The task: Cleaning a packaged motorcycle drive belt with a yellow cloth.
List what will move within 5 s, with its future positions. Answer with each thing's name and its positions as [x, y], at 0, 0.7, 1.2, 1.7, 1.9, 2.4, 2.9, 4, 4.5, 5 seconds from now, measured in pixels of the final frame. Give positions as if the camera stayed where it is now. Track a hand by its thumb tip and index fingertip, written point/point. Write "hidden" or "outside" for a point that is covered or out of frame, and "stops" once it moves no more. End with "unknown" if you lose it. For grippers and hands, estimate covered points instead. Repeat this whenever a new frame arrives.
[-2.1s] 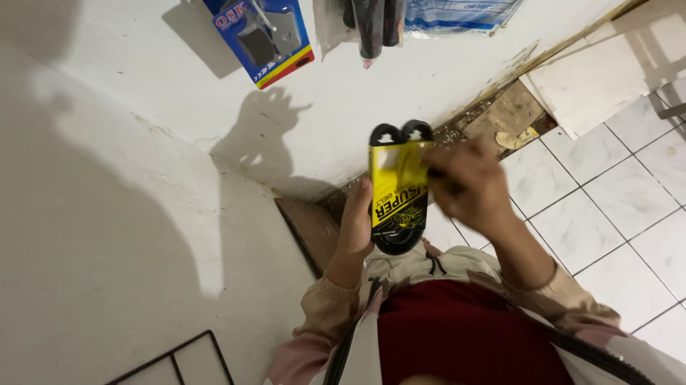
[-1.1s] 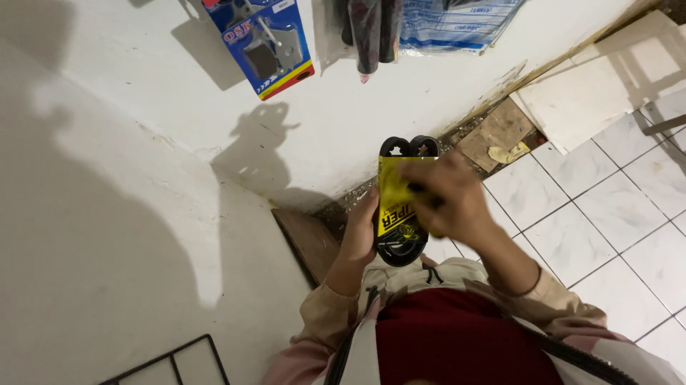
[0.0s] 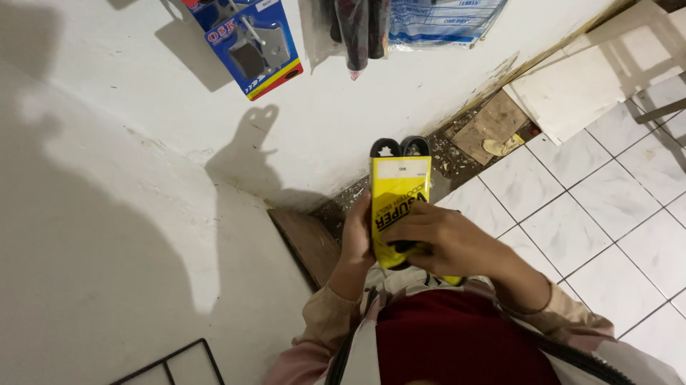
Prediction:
drive belt in yellow and black sleeve: [400, 201] [402, 204] [400, 203] [386, 195] [390, 196] [388, 193] [358, 184] [360, 186] [355, 186] [354, 188]
yellow cloth with black trim: [392, 250] [420, 192] [398, 237] [391, 263] [395, 262] [392, 250] [392, 251] [392, 246] [387, 260] [390, 257]
left hand: [364, 191]/[390, 188] [369, 195]/[395, 195] [366, 193]/[400, 187] [352, 188]/[380, 180] [356, 188]/[388, 180] [353, 188]/[385, 180] [324, 186]/[351, 170] [324, 193]/[346, 176] [318, 194]/[343, 176] [322, 202]/[341, 181]
right hand: [411, 261]/[387, 239] [429, 210]/[421, 185] [414, 252]/[397, 229] [414, 275]/[388, 257] [419, 273]/[394, 256] [411, 264]/[390, 241] [408, 272]/[393, 245] [404, 259]/[394, 235] [401, 277]/[389, 250] [405, 275]/[391, 249]

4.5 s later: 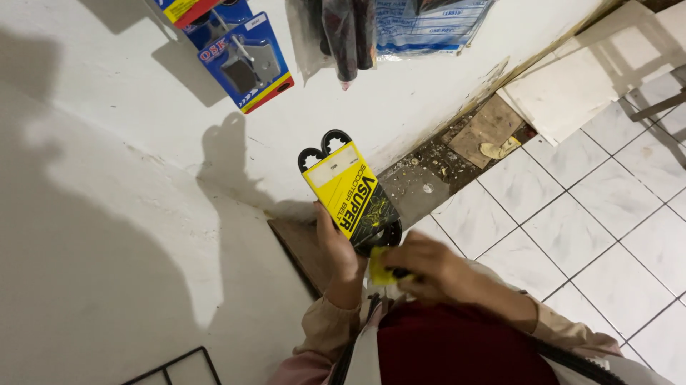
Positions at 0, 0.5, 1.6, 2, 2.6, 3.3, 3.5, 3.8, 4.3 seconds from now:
drive belt in yellow and black sleeve: [350, 195] [350, 197] [360, 198] [362, 200] [390, 212] [395, 217] stops
yellow cloth with black trim: [385, 267] [388, 264] [380, 259] [432, 223] [423, 215] [422, 219] [437, 192] [446, 188] [425, 195]
left hand: [315, 205]/[339, 186] [318, 212]/[337, 191] [327, 213]/[343, 193] [327, 208]/[349, 187] [351, 213]/[377, 196] [361, 208]/[385, 205] [362, 207]/[387, 202] [364, 210]/[386, 202] [372, 210]/[391, 204]
right hand: [399, 284]/[386, 257] [403, 282]/[387, 256] [397, 275]/[380, 247] [434, 233]/[430, 203] [433, 225]/[430, 197] [432, 234]/[425, 206] [444, 199]/[442, 173] [446, 189]/[451, 156] [425, 196]/[432, 162]

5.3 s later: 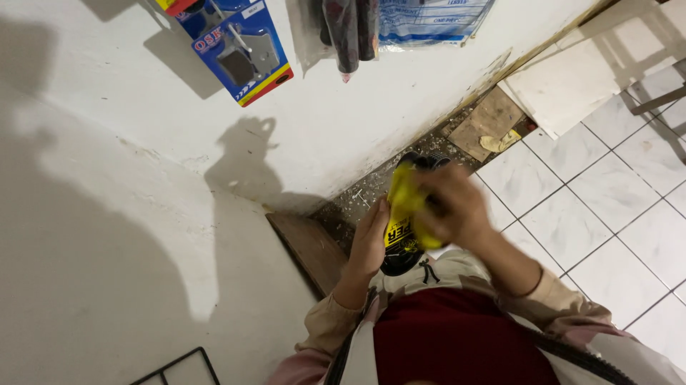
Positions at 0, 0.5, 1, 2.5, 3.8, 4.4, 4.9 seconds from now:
drive belt in yellow and black sleeve: [405, 216] [406, 212] [405, 212] [384, 196] [407, 204] [403, 205] [363, 191]
yellow cloth with black trim: [416, 203] [446, 178] [454, 180] [399, 232] [394, 242] [378, 265] [436, 232]
left hand: [382, 206]/[398, 194] [376, 203]/[395, 194] [372, 199]/[396, 197] [346, 192]/[372, 180] [369, 197]/[396, 195] [363, 193]/[400, 183] [329, 183]/[368, 164]
right hand: [413, 205]/[418, 180] [444, 177]/[453, 146] [455, 177]/[459, 147] [412, 246]/[400, 221] [407, 254]/[392, 232] [397, 279]/[381, 257] [445, 247]/[429, 222]

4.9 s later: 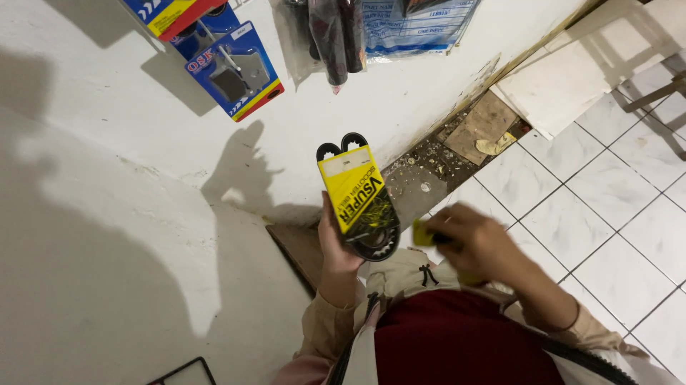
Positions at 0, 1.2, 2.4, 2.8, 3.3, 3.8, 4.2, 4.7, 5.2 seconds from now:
drive belt in yellow and black sleeve: [358, 198] [391, 219] [393, 231] [385, 250] [399, 251] [396, 238] [398, 255] [428, 288] [410, 270]
yellow cloth with black trim: [431, 235] [400, 271] [423, 252] [467, 263] [474, 258] [450, 256] [462, 256] [451, 244] [479, 246]
left hand: [325, 191]/[362, 172] [387, 213]/[374, 182] [394, 224]/[384, 198] [396, 245]/[385, 207] [410, 248]/[398, 209] [399, 224]/[383, 198] [408, 249]/[400, 217] [437, 287]/[431, 246] [424, 270]/[405, 240]
right hand: [441, 250]/[424, 226] [411, 284]/[399, 265] [431, 263]/[431, 234] [466, 253]/[444, 231] [478, 254]/[453, 231] [459, 265]/[456, 235] [460, 251]/[447, 223] [448, 244]/[433, 223] [479, 245]/[457, 224]

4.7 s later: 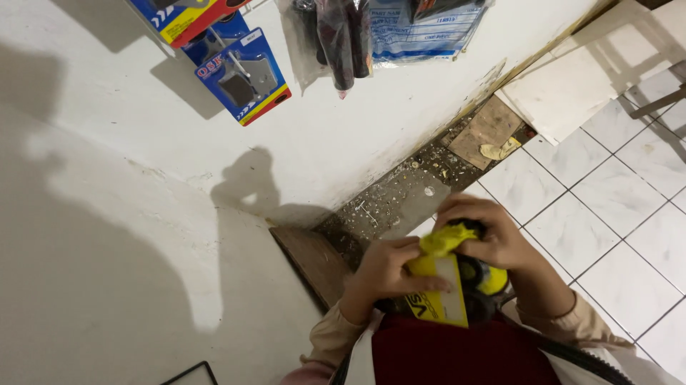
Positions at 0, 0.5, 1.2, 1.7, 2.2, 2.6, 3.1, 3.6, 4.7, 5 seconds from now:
drive belt in yellow and black sleeve: [434, 291] [416, 273] [434, 297] [422, 261] [412, 246] [403, 238] [403, 233] [380, 221] [381, 196] [407, 221]
yellow cloth with black trim: [459, 247] [487, 249] [454, 257] [488, 241] [487, 252] [432, 268] [422, 273] [407, 296] [493, 213] [471, 220]
left hand: [444, 290]/[438, 249] [430, 272]/[411, 242] [446, 299]/[442, 267] [428, 252]/[418, 233] [418, 235]/[399, 221] [389, 214]/[401, 215] [386, 208]/[400, 214] [355, 197]/[384, 213] [355, 207]/[370, 195] [349, 209]/[395, 192]
right hand: [455, 247]/[440, 226] [487, 248]/[464, 227] [455, 259]/[436, 245] [501, 239]/[478, 214] [501, 251]/[477, 225] [432, 287]/[433, 259] [425, 289]/[422, 263] [413, 308]/[406, 290] [509, 203]/[519, 184] [479, 220]/[481, 192]

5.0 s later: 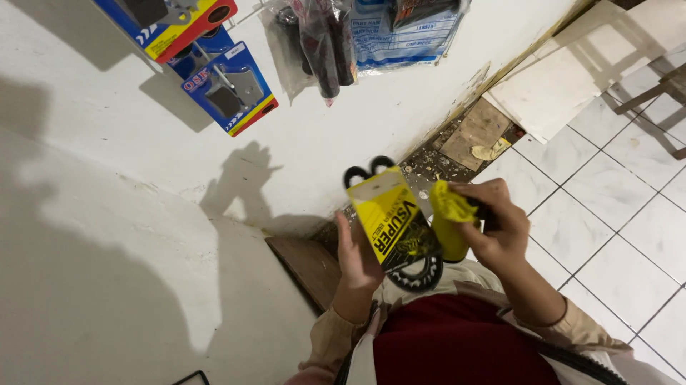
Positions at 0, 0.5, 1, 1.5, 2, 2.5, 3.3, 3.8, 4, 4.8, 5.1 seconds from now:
drive belt in yellow and black sleeve: [393, 224] [389, 226] [384, 223] [395, 229] [398, 226] [372, 229] [400, 228] [380, 220] [397, 231] [383, 215] [407, 232]
yellow cloth with black trim: [452, 218] [436, 223] [400, 257] [439, 227] [446, 234] [407, 277] [426, 199] [398, 232] [415, 201] [399, 242] [409, 207]
left hand: [336, 215]/[380, 196] [363, 221]/[388, 203] [348, 218]/[372, 222] [357, 219]/[381, 219] [393, 225]/[375, 200] [364, 221]/[372, 204] [381, 224]/[391, 222] [361, 214]/[340, 186] [376, 225]/[360, 199] [354, 217]/[344, 191] [386, 230]/[382, 208]
right hand: [461, 218]/[459, 190] [441, 231]/[437, 202] [406, 271]/[397, 249] [443, 230]/[438, 202] [445, 231]/[441, 206] [411, 276]/[393, 251] [434, 209]/[433, 193] [420, 242]/[405, 228] [427, 214]/[415, 199] [425, 258]/[400, 241] [431, 218]/[423, 193]

